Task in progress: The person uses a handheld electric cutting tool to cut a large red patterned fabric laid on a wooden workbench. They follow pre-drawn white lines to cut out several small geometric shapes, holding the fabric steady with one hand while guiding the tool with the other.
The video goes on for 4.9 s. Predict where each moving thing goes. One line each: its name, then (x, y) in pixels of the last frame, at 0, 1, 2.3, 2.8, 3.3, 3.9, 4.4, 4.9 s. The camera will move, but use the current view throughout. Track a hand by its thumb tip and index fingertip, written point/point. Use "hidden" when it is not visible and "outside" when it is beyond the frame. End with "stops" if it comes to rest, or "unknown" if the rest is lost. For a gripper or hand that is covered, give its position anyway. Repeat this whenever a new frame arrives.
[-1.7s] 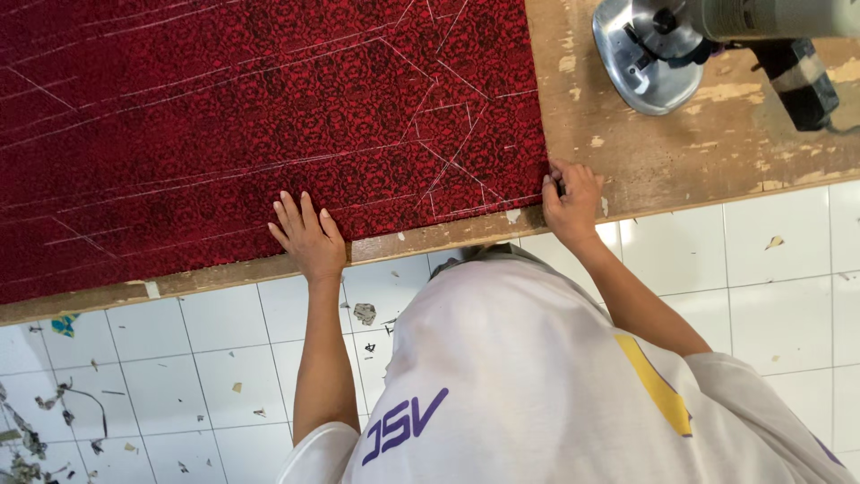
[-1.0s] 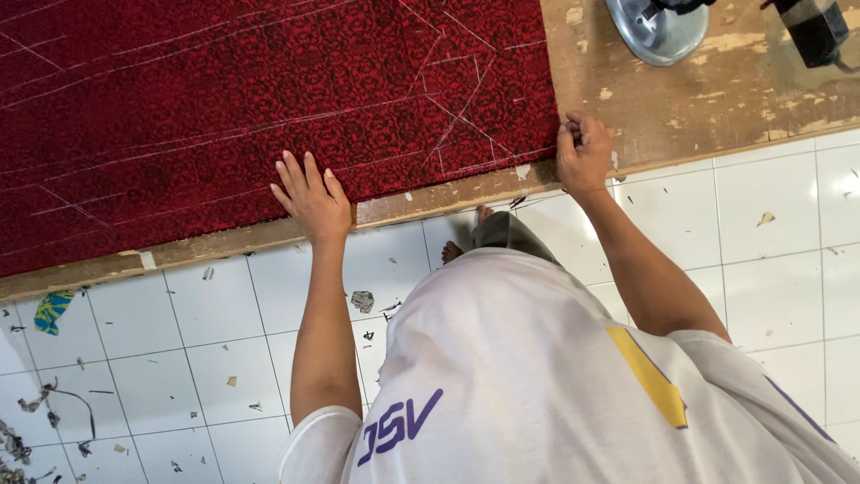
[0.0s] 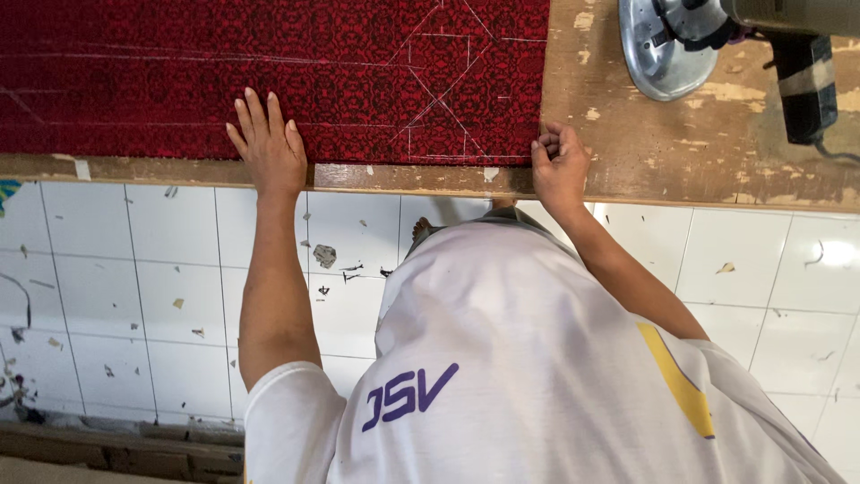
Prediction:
grey electric rotary fabric cutter: (746, 27) outside outside outside outside outside outside outside
large red patterned fabric: (275, 81) (275, 81) (382, 43) (396, 26) (411, 6) outside outside outside
left hand: (290, 120)/(270, 91) (364, 89)/(349, 73) (573, 94)/(565, 71) (566, 83)/(566, 57) (569, 72)/(565, 49) (596, 50)/(580, 25) (565, 56)/(563, 34) (594, 59)/(587, 24)
right hand: (536, 142)/(546, 127) (830, 64)/outside (799, 29)/(813, 2) (832, 28)/(832, 7) (814, 12)/outside (789, 3)/outside outside outside

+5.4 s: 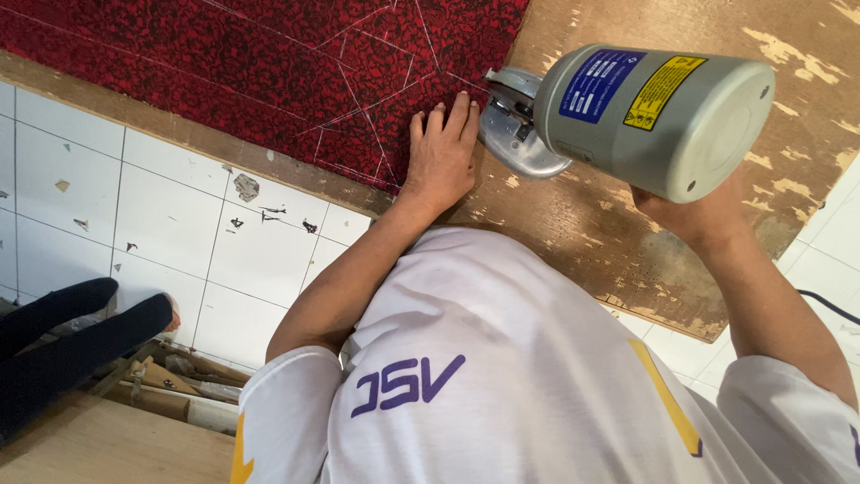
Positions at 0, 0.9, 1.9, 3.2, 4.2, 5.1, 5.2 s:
grey electric rotary fabric cutter: (634, 117) (638, 113) (653, 105) (624, 78) (616, 82) (648, 63) (658, 67)
left hand: (469, 158)/(472, 104) (476, 155)/(480, 107) (493, 156)/(497, 110) (507, 154)/(509, 116) (502, 159)/(492, 142) (502, 147)/(495, 131) (502, 145)/(495, 130)
right hand: (636, 173)/(633, 151) (640, 168)/(642, 146) (654, 162)/(653, 146) (626, 142)/(623, 119) (625, 149)/(620, 119) (643, 130)/(645, 102) (653, 130)/(652, 107)

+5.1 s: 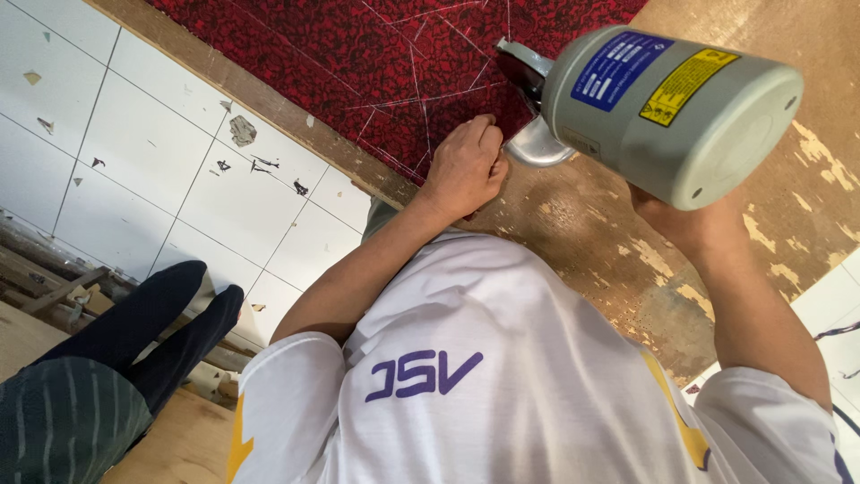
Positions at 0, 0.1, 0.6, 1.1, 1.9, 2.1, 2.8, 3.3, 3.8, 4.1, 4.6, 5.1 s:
grey electric rotary fabric cutter: (652, 110) (659, 116) (713, 180) (711, 236) (627, 318) (605, 332) (497, 378) (397, 360) (393, 311) (392, 310) (360, 311) (345, 323)
large red patterned fabric: (356, 51) (356, 51) (356, 51) (356, 51) (356, 51) (356, 51) (235, 2) outside outside outside outside outside
left hand: (497, 155)/(494, 139) (498, 154)/(494, 137) (504, 151)/(500, 138) (458, 143)/(460, 127) (411, 173)/(419, 115) (389, 157)/(402, 126) (353, 161)/(371, 146) (383, 158)/(398, 148) (423, 141)/(429, 142) (424, 170)/(429, 166) (453, 190)/(488, 189) (431, 216)/(470, 213)
right hand: (631, 172)/(640, 147) (640, 175)/(645, 152) (684, 219)/(685, 216) (657, 278)/(669, 274) (568, 339)/(593, 333) (543, 345)/(563, 343) (434, 374)/(450, 375) (338, 357)/(341, 361) (336, 311)/(354, 308) (335, 305)/(356, 306) (294, 298)/(312, 296) (288, 304)/(296, 301)

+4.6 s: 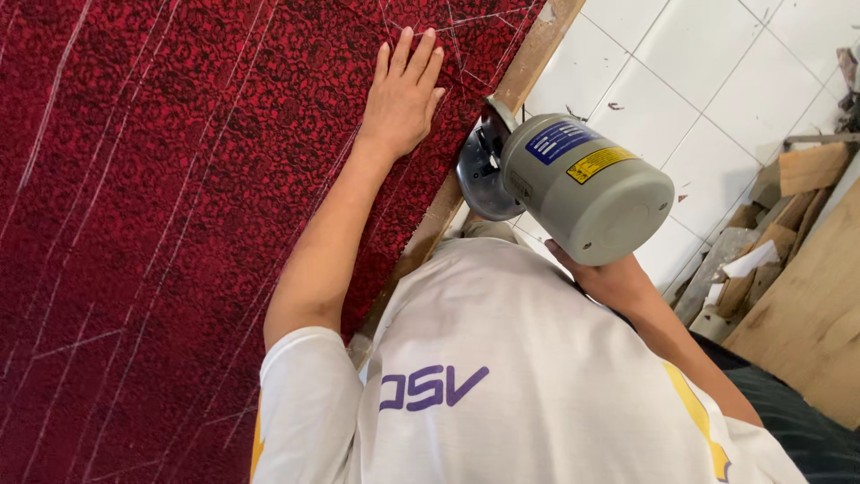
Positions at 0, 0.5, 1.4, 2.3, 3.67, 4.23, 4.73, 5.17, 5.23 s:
grey electric rotary fabric cutter: (571, 179) (586, 196) (598, 196) (608, 156) (612, 118) (590, 156) (590, 167) (594, 158) (594, 159)
large red patterned fabric: (188, 208) (188, 208) (188, 208) (188, 208) (188, 208) (198, 175) (207, 147) (215, 122) (216, 124)
left hand: (442, 91)/(437, 49) (470, 112)/(465, 66) (482, 123)/(477, 75) (494, 132)/(491, 82) (492, 76)/(490, 31) unknown
right hand: (552, 246)/(553, 230) (560, 253)/(559, 247) (561, 253)/(559, 257) (563, 218)/(567, 233) (562, 185)/(564, 196) (551, 220)/(548, 211) (544, 229)/(543, 214) (550, 219)/(548, 219) (551, 219)/(549, 220)

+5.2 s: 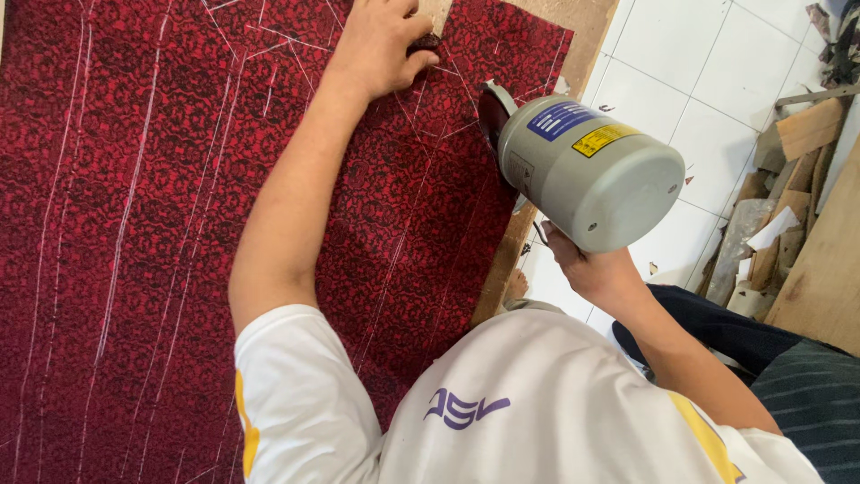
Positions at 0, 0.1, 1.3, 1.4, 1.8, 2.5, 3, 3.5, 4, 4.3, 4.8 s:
grey electric rotary fabric cutter: (580, 165) (581, 166) (593, 161) (593, 162) (598, 161) (605, 142) (606, 122) (605, 106) (604, 95) (600, 84) (589, 64)
large red patterned fabric: (222, 229) (222, 229) (241, 223) (242, 223) (248, 231) stops
left hand: (429, 61)/(422, 35) (434, 59)/(424, 36) (429, 44)/(440, 29) (426, 45)/(438, 29) (438, 62)/(437, 32) (452, 80)/(447, 36) (455, 81)/(449, 39) (459, 80)/(454, 40) (459, 79)/(451, 43) (458, 76)/(450, 42) (457, 79)/(453, 36)
right hand: (550, 231)/(549, 231) (552, 231)/(550, 231) (561, 226)/(560, 232) (561, 226)/(561, 233) (561, 225)/(564, 234) (566, 211)/(571, 222) (565, 196)/(570, 201) (562, 185)/(567, 180) (562, 175)/(567, 172) (563, 170)/(565, 161) (557, 146)/(560, 143)

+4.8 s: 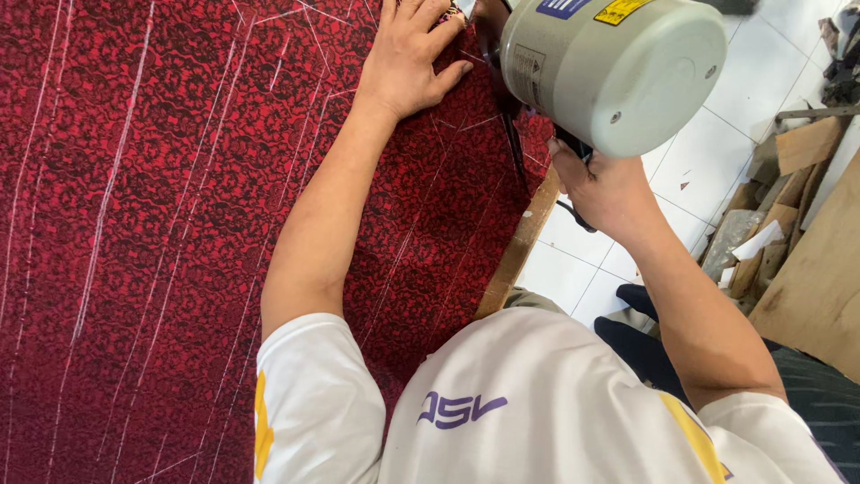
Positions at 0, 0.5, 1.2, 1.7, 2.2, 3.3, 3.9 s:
grey electric rotary fabric cutter: (598, 67) (597, 58) (592, 46) (588, 40) outside hidden outside
small red patterned fabric piece: hidden hidden hidden hidden (526, 117) (409, 83) (375, 86)
left hand: (461, 67)/(460, 21) (464, 66)/(463, 21) (464, 68)/(462, 20) (465, 68)/(462, 20) (442, 58)/(447, 24) (375, 69)/(340, 35) (420, 97)/(386, 72)
right hand: (557, 149)/(560, 145) (554, 135)/(556, 122) (549, 120)/(550, 89) (547, 108)/(550, 90) (525, 21)/(538, 34) unknown

